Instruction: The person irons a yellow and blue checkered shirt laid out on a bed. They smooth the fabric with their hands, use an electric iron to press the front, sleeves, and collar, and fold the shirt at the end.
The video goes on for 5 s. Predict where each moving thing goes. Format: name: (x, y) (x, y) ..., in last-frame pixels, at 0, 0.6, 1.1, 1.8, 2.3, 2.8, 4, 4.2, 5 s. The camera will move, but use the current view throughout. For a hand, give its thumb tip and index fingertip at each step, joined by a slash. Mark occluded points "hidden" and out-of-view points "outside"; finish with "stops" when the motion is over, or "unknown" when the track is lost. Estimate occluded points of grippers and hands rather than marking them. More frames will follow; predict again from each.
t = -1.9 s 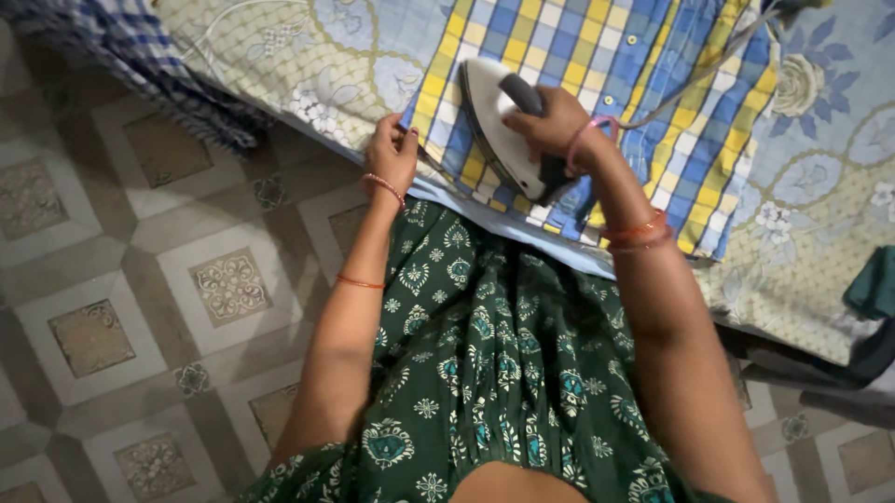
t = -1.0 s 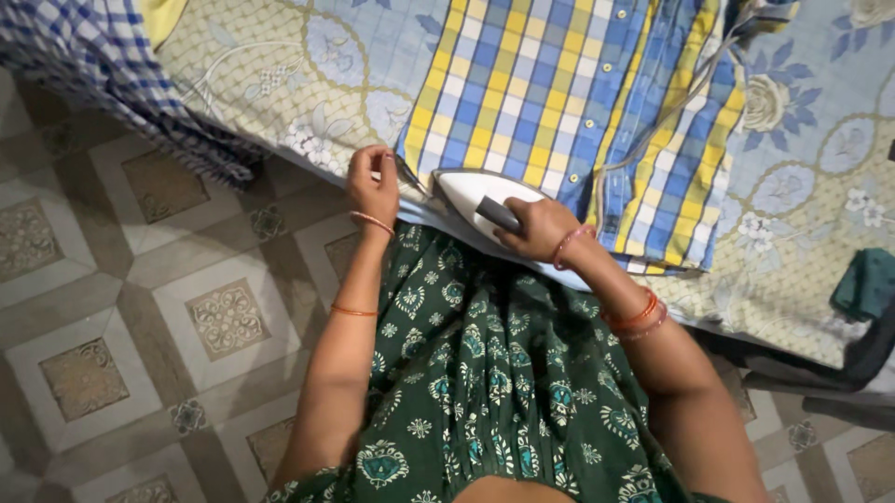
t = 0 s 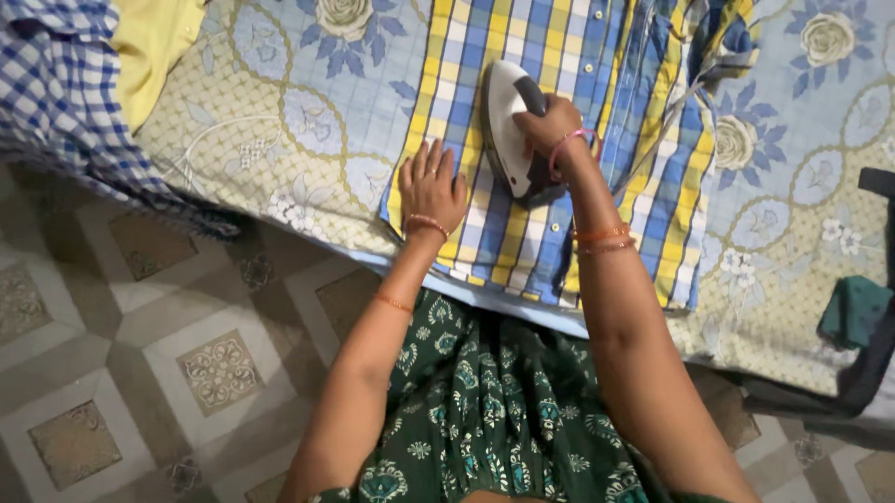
white and black electric iron: (522, 130) (517, 48) (538, 29) (536, 58) (549, 47) outside (558, 124) (558, 124) (548, 61)
yellow and blue checkered shirt: (580, 112) (580, 112) (580, 112) (580, 112) (580, 112) (580, 112) (569, 170) (564, 197) (573, 185)
left hand: (461, 174)/(449, 149) (461, 183)/(452, 162) (470, 68)/(464, 53) (461, 88)/(443, 56) (454, 5)/outside unknown
right hand: (518, 117)/(526, 114) (511, 45)/(517, 51) (516, 40)/(524, 44) (516, 67)/(525, 70) (521, 84)/(518, 86) (530, 29)/(533, 38) (675, 315)/(684, 327) (673, 329)/(698, 335) (523, 109)/(530, 114)

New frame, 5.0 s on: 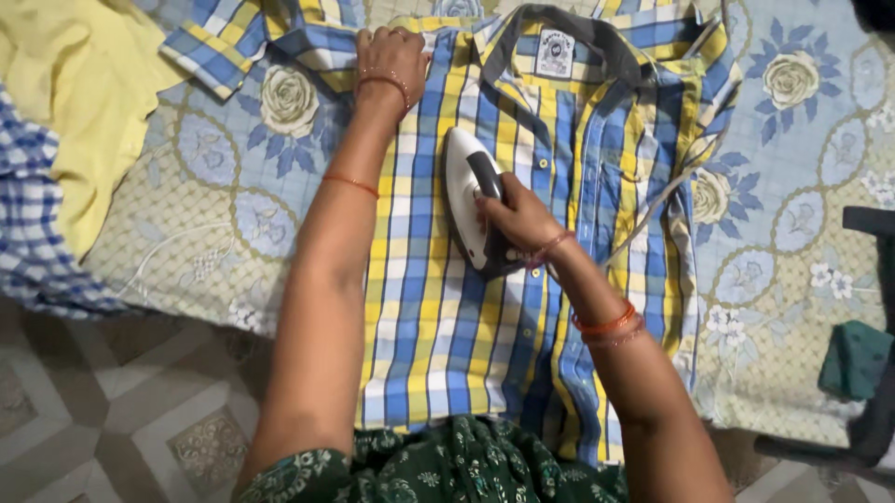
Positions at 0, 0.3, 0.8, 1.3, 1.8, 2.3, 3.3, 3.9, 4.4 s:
white and black electric iron: (480, 200) (477, 165) (475, 129) (472, 138) (471, 140) (471, 138) (463, 106) (461, 104) (450, 96)
yellow and blue checkered shirt: (540, 263) (538, 274) (543, 287) (542, 283) (540, 283) (540, 286) (538, 284) (537, 287) (529, 284)
left hand: (428, 55)/(420, 49) (440, 55)/(426, 37) (434, 53)/(427, 53) (441, 75)/(431, 62) (434, 72)/(428, 58) (430, 71)/(418, 69) (424, 77)/(416, 64) (418, 68)/(410, 71) (406, 72)/(406, 71)
right hand: (477, 201)/(487, 199) (473, 195)/(489, 192) (468, 165)/(486, 165) (468, 177)/(489, 169) (465, 180)/(485, 176) (463, 174)/(482, 171) (459, 126)/(478, 128) (457, 123)/(475, 127) (452, 107)/(471, 107)

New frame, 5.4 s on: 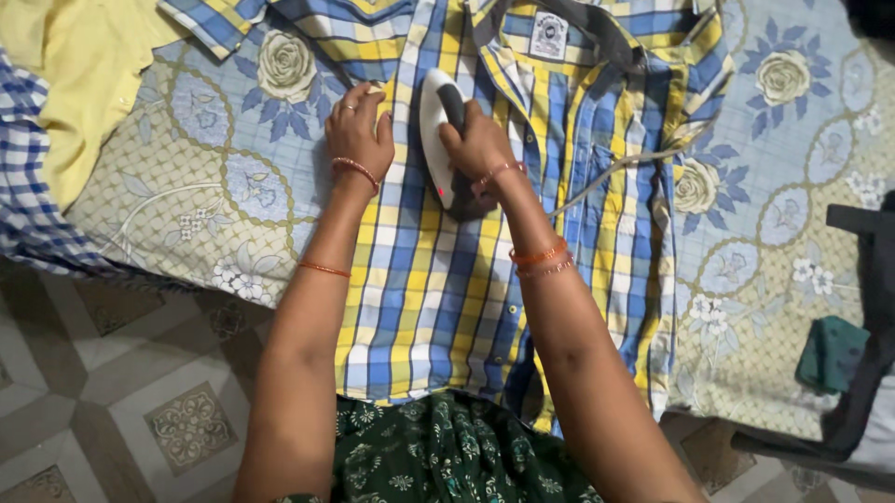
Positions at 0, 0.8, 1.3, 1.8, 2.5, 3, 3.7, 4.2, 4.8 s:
white and black electric iron: (450, 142) (520, 88) (500, 134) (495, 131) (497, 123) (497, 117) (501, 103) (503, 98) (502, 92)
yellow and blue checkered shirt: (522, 243) (522, 243) (522, 243) (525, 250) (530, 259) (524, 264) (526, 271) stops
left hand: (387, 117)/(384, 98) (421, 141)/(419, 127) (426, 68)/(421, 63) unknown
right hand: (444, 126)/(462, 116) (523, 66)/(549, 67) (496, 119)/(517, 112) (491, 118)/(514, 115) (491, 110)/(513, 110) (490, 106)/(511, 106) (493, 86)/(516, 86) (496, 79)/(516, 84) (496, 72)/(515, 78)

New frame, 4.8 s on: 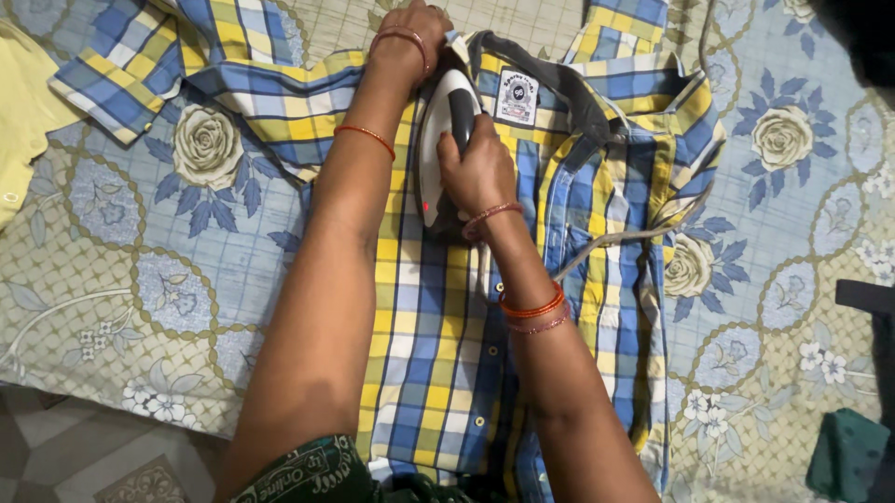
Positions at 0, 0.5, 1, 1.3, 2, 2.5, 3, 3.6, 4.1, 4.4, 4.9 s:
white and black electric iron: (454, 154) (439, 150) (414, 149) (415, 116) (386, 122) (398, 265) (661, 461) (770, 404) (759, 371) (765, 362) (801, 455)
yellow and blue checkered shirt: (496, 333) (498, 342) (493, 324) (492, 325) (511, 323) (528, 320) stops
left hand: (431, 40)/(436, 31) (399, 63)/(387, 51) (389, 35)/(379, 33) (380, 43)/(364, 25) unknown
right hand: (445, 134)/(468, 135) (441, 127)/(467, 123) (421, 135)/(444, 127) (419, 91)/(446, 89) (389, 97)/(409, 88) (404, 227)/(423, 215) (676, 408)/(671, 375) (812, 370)/(798, 367) (799, 368)/(794, 354) (804, 370)/(801, 366) (552, 421)/(569, 392)

